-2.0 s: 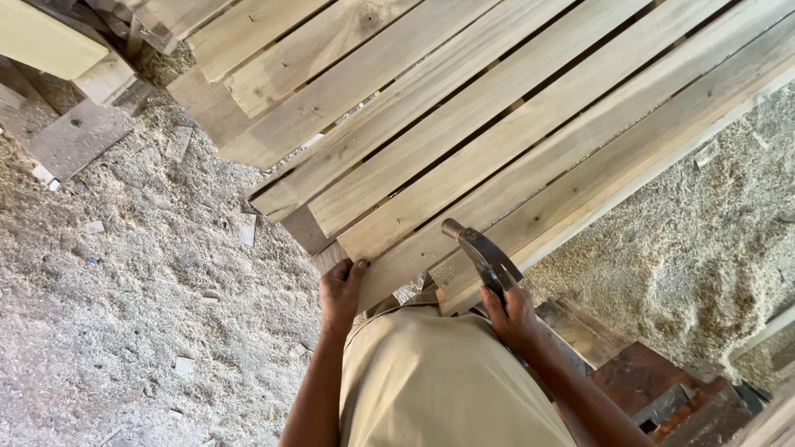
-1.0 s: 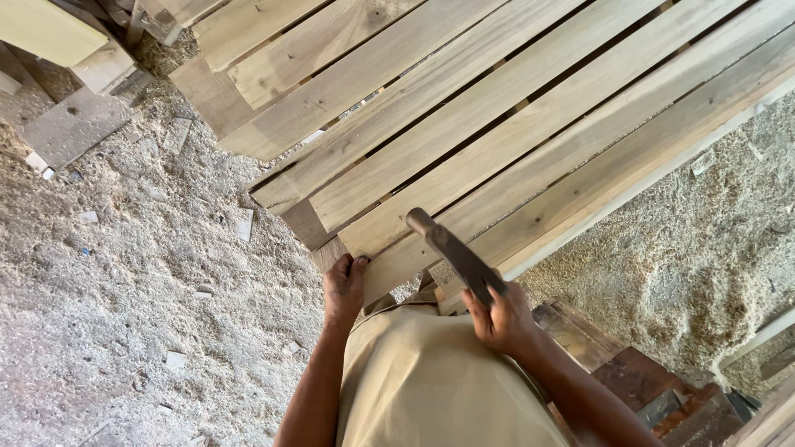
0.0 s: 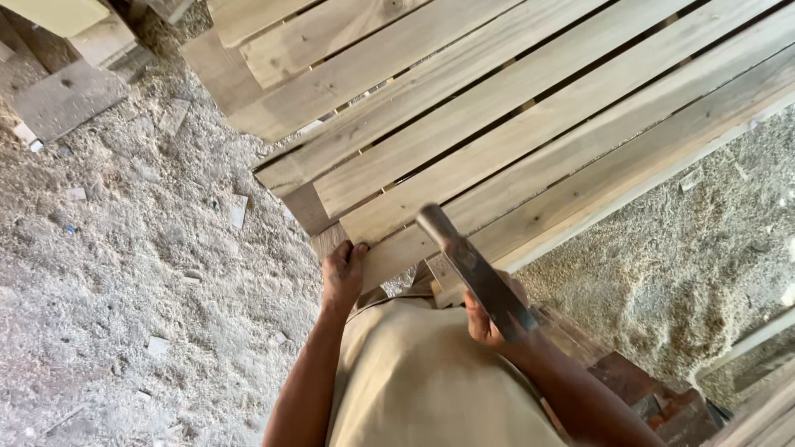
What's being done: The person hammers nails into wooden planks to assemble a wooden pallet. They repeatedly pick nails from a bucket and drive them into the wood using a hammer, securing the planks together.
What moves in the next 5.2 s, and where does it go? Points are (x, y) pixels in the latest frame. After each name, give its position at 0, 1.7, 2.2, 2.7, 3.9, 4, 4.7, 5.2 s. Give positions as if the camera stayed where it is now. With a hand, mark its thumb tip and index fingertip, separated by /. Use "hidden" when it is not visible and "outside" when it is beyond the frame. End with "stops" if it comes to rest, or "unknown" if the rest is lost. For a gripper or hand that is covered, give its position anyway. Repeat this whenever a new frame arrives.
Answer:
claw hammer with black handle: (475, 271) (519, 222) (518, 219) (522, 211) (491, 207) (490, 206) (419, 191) (408, 187)
right hand: (463, 287)/(468, 271) (518, 247)/(515, 246) (515, 245)/(513, 246) (517, 242)/(512, 246) (486, 254)/(481, 258) (485, 252)/(481, 256) (429, 226)/(439, 220) (424, 225)/(436, 218)

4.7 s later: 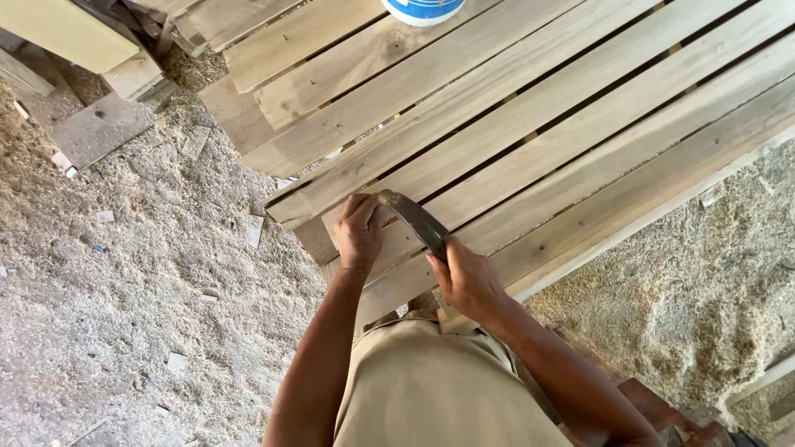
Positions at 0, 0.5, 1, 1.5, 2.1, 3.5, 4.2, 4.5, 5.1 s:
claw hammer with black handle: (420, 222) (409, 218) (412, 221) (483, 231) (464, 225) (408, 229) (428, 215) (512, 286) (607, 297)
left hand: (377, 202)/(379, 196) (374, 206)/(377, 200) (378, 204)/(378, 200) (377, 229)/(346, 196) (378, 229)/(343, 197) (376, 228)/(347, 203) (374, 229)/(342, 200) (356, 244)/(338, 213) (358, 287)/(353, 280)
right hand: (430, 256)/(440, 250) (424, 256)/(437, 248) (425, 253)/(439, 244) (481, 272)/(488, 253) (465, 269)/(471, 248) (407, 267)/(420, 254) (423, 270)/(436, 258) (489, 321)/(499, 314) (581, 359)/(585, 343)

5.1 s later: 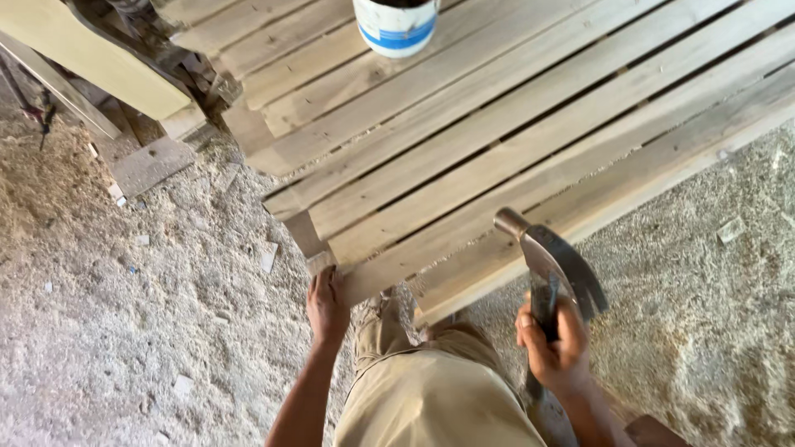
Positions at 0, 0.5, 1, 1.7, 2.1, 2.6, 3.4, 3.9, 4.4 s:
claw hammer with black handle: (548, 260) (489, 304) (420, 286) (412, 333) (415, 293) (400, 274) (383, 275) (374, 252) (381, 236)
left hand: (338, 272)/(337, 269) (355, 271)/(354, 277) (356, 274)/(357, 279) (350, 281)/(345, 290) (351, 279)/(349, 288) (338, 251)/(340, 261) (340, 252)/(340, 259) (339, 252)/(339, 253) (320, 225)/(321, 233)
right hand: (527, 321)/(530, 304) (490, 359)/(491, 355) (388, 343)/(393, 343) (364, 358)/(382, 360) (378, 338)/(388, 341) (367, 317)/(371, 325) (351, 300)/(364, 304) (356, 297)/(367, 300) (340, 280)/(353, 274)

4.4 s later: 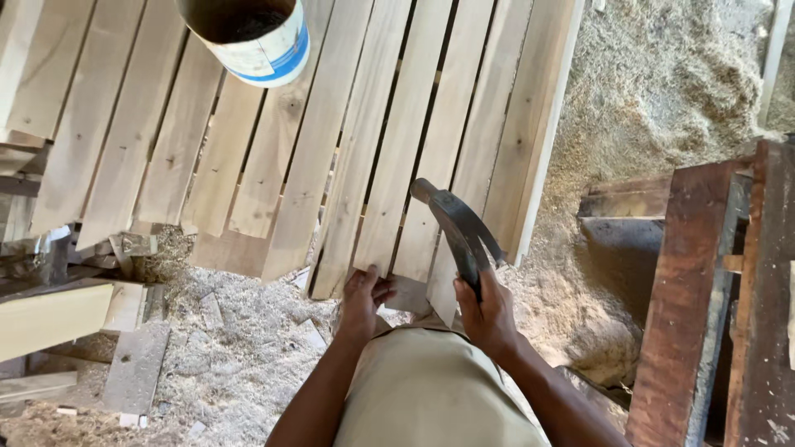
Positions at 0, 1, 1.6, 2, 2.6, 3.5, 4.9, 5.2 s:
claw hammer with black handle: (456, 223) (405, 206) (397, 207) (388, 220) (360, 216) (312, 183) (361, 241) (243, 182)
left hand: (374, 267)/(379, 272) (375, 266)/(380, 274) (359, 291)/(367, 296) (326, 288)/(327, 288) (328, 294)/(328, 297) (277, 267)/(284, 269) (256, 228)/(263, 241) (259, 228)/(266, 239)
right hand: (463, 285)/(466, 271) (425, 260)/(431, 251) (412, 255)/(422, 256) (396, 259)/(403, 251) (385, 260)/(398, 257) (342, 237)/(351, 231) (282, 274)/(283, 269) (262, 231)/(281, 231)

